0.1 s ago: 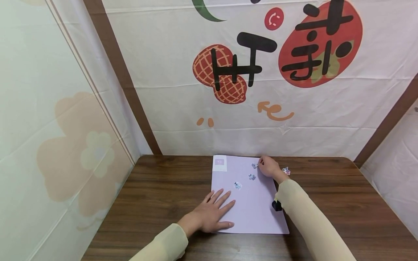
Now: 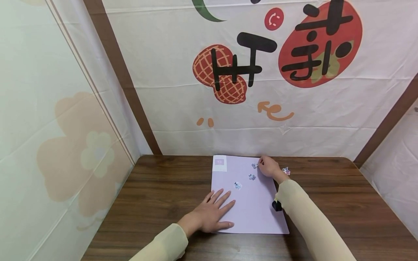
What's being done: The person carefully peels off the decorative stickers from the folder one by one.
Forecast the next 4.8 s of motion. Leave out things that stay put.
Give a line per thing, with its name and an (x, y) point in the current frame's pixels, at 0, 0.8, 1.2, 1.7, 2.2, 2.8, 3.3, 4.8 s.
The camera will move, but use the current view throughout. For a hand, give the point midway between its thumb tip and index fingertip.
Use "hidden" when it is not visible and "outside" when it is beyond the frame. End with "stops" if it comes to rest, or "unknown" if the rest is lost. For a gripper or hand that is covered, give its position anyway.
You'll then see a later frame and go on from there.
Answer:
blue cartoon sticker: (255, 166) (254, 166) (254, 166) (254, 165) (255, 166) (258, 164) (263, 170) (290, 184)
right hand: (251, 164) (251, 164) (251, 163) (251, 163) (252, 162) (253, 162) (257, 167) (283, 182)

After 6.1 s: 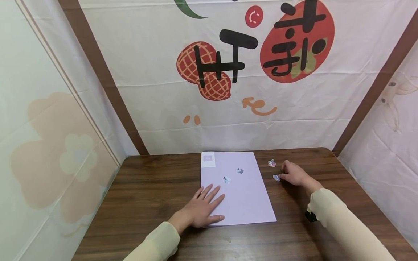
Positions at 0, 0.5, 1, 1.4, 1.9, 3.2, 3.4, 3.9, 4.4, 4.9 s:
right hand: (272, 172) (270, 169) (258, 163) (247, 162) (236, 164) (232, 169) stops

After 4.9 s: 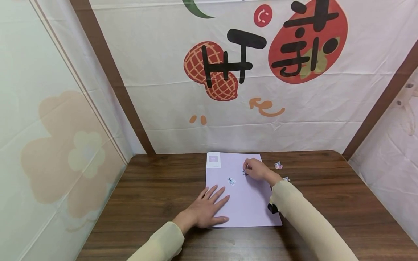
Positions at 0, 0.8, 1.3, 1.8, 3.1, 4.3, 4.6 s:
blue-purple cartoon sticker: (245, 173) (245, 172) (246, 173) (245, 171) (252, 171) (277, 189) (281, 194)
right hand: (237, 170) (237, 169) (238, 169) (239, 167) (245, 170) (269, 187) (272, 192)

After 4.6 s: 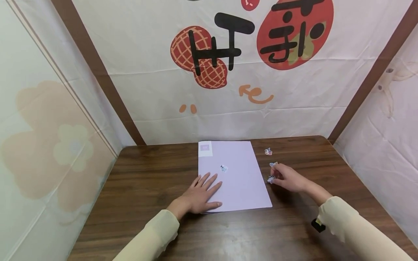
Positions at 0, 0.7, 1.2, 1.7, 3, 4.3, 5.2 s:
right hand: (263, 178) (262, 181) (263, 178) (261, 176) (224, 165) (214, 167) (214, 167)

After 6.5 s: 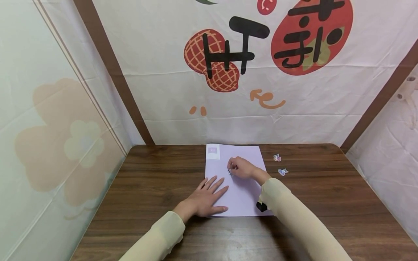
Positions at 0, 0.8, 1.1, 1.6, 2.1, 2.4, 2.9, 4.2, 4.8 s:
pale blue and white cartoon sticker: (231, 172) (231, 173) (231, 173) (231, 173) (231, 172) (231, 173) (232, 173) (237, 174) (246, 177)
right hand: (222, 169) (222, 171) (222, 170) (222, 170) (223, 170) (223, 169) (223, 168) (231, 169) (240, 175)

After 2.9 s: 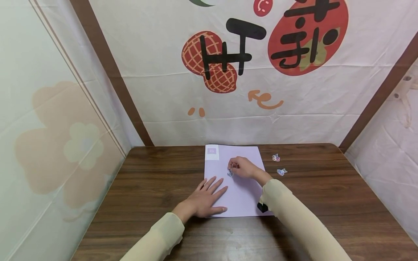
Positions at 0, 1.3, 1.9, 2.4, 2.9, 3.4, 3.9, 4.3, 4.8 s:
pale blue and white cartoon sticker: (231, 173) (236, 175) (245, 178) (262, 180) (280, 188) (293, 195) (296, 197) stops
right hand: (222, 169) (230, 170) (239, 176) (254, 178) (272, 187) (283, 193) (286, 196) (286, 195) (282, 187)

